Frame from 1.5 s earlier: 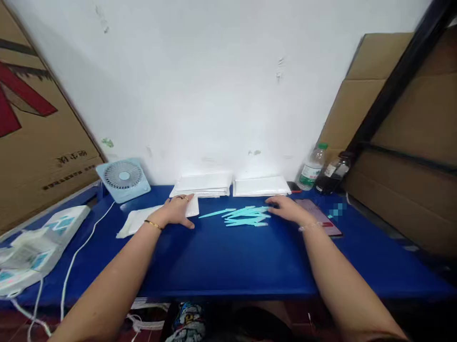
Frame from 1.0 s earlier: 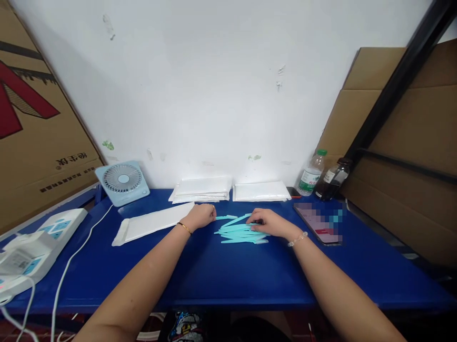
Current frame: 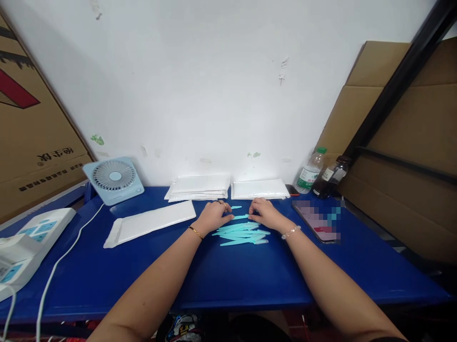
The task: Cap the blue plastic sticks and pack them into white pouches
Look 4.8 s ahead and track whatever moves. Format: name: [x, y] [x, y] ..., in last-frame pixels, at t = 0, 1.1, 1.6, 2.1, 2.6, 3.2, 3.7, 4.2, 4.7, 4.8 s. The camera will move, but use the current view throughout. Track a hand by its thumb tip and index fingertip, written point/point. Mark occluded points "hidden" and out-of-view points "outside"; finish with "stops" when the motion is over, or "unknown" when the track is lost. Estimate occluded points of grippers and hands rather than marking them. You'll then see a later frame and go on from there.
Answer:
left hand: [233, 217]/[230, 213] [231, 219]/[230, 223] [233, 225]/[230, 222] [230, 218]/[227, 222] [235, 226]/[232, 225] [225, 203]/[222, 207] [238, 231]/[235, 228] [226, 212]/[223, 211] [234, 230]/[231, 229] [232, 225]/[231, 228]
right hand: [249, 217]/[251, 216] [254, 218]/[257, 220] [251, 227]/[252, 224] [256, 216]/[259, 218] [251, 228]/[253, 226] [264, 208]/[263, 209] [259, 234]/[260, 231] [262, 215]/[262, 213] [249, 230]/[247, 229] [247, 228]/[246, 228]

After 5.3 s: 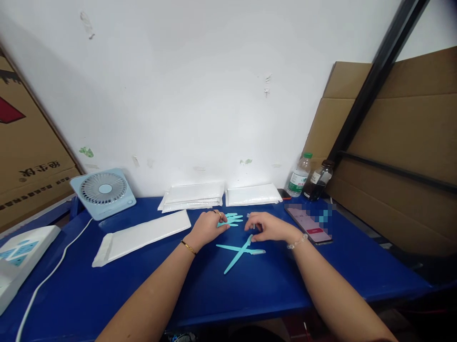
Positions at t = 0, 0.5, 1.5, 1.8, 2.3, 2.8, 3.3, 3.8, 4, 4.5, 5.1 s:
blue plastic stick: [241, 249] [241, 249] [237, 231] [218, 205] [221, 210] [228, 216] [232, 240] stops
blue plastic stick: hidden hidden hidden hidden hidden hidden hidden [223, 216] [224, 215] [222, 212] [219, 207]
clear plastic cap: hidden hidden [253, 231] [254, 202] [241, 205] [240, 213] [248, 247] stops
left hand: [229, 226]/[226, 223] [232, 232]/[229, 236] [230, 229]/[229, 233] [213, 208]/[214, 210] [216, 210]/[216, 215] [224, 219]/[224, 223] [217, 229]/[217, 229] [220, 221]/[219, 222] [221, 218]/[219, 220] [220, 216]/[218, 218] [218, 212]/[219, 208]
right hand: [254, 239]/[248, 231] [248, 236]/[247, 237] [251, 234]/[253, 233] [256, 203]/[254, 204] [245, 205]/[242, 205] [240, 215]/[237, 215] [251, 224]/[253, 221] [252, 222]/[250, 222] [250, 222]/[248, 222] stops

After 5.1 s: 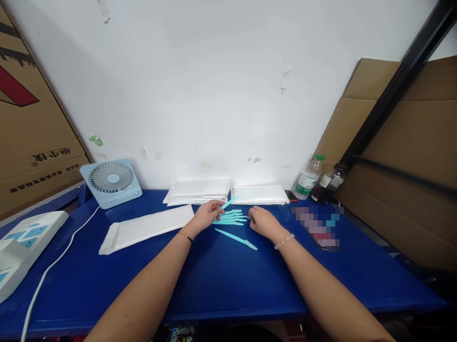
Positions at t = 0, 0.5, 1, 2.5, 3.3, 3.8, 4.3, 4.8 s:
blue plastic stick: [226, 204] [228, 202] [233, 207] [233, 212] [236, 241] stops
left hand: [224, 209]/[225, 206] [220, 203]/[220, 207] [223, 206]/[222, 211] [230, 216]/[223, 224] [226, 224]/[226, 223] [226, 225]/[224, 228] [227, 215]/[225, 217] [230, 217]/[228, 220]
right hand: [254, 219]/[251, 220] [257, 203]/[254, 203] [254, 208]/[255, 210] [256, 209]/[255, 212] [261, 214]/[258, 214] [259, 218]/[258, 220] [252, 212]/[253, 208] [246, 217]/[246, 213]

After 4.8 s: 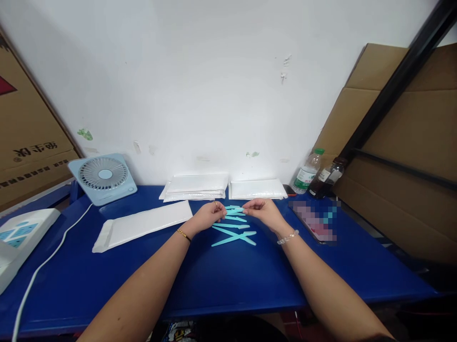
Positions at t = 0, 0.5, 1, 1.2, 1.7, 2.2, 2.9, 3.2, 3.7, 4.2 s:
left hand: [227, 213]/[226, 215] [223, 218]/[222, 218] [219, 208]/[221, 212] [219, 209]/[221, 213] [220, 208]/[221, 213] [227, 218]/[224, 224] [220, 215]/[220, 216] [219, 210]/[219, 212] [222, 210]/[221, 212] [226, 215]/[224, 214]
right hand: [243, 212]/[243, 208] [268, 215]/[270, 214] [255, 204]/[253, 205] [254, 204]/[252, 203] [253, 204]/[252, 204] [252, 210]/[249, 209] [256, 207]/[255, 208] [254, 207]/[253, 206] [254, 198]/[254, 203] [250, 205]/[251, 210]

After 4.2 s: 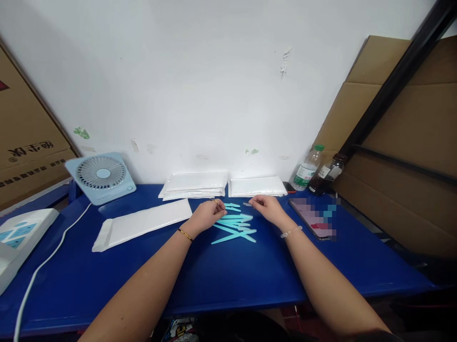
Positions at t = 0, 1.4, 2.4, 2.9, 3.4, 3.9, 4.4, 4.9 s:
left hand: [226, 213]/[224, 212] [220, 212]/[218, 213] [223, 209]/[226, 208] [215, 209]/[216, 209] [218, 202]/[218, 207] [223, 203]/[221, 209] [223, 203]/[221, 209] [223, 207]/[221, 207]
right hand: [249, 203]/[250, 207] [251, 207]/[253, 209] [246, 207]/[246, 209] [262, 202]/[262, 203] [259, 198]/[259, 200] [254, 200]/[253, 197] [255, 200]/[253, 196] [249, 207]/[246, 204]

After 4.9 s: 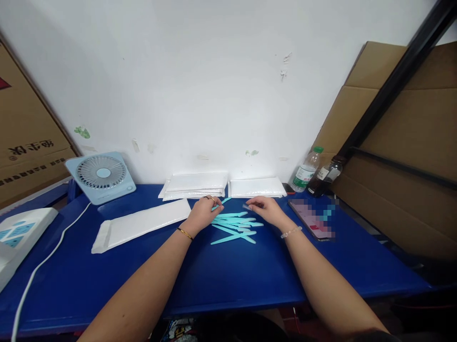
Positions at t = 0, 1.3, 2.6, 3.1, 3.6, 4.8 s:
white padded pouch: [144, 224] [144, 224] [144, 224] [144, 224] [144, 224] [205, 191]
bunch of blue plastic sticks: [234, 225] [234, 225] [234, 224] [239, 204] [235, 207] [253, 203]
left hand: [223, 207]/[221, 207] [217, 204]/[217, 206] [225, 230]/[225, 225] [238, 213]/[237, 213] [247, 222]/[241, 223] [197, 182]/[194, 177]
right hand: [249, 207]/[246, 205] [256, 201]/[251, 196] [244, 229]/[240, 226] [249, 197]/[246, 179] [231, 218]/[231, 184] [237, 201]/[236, 198]

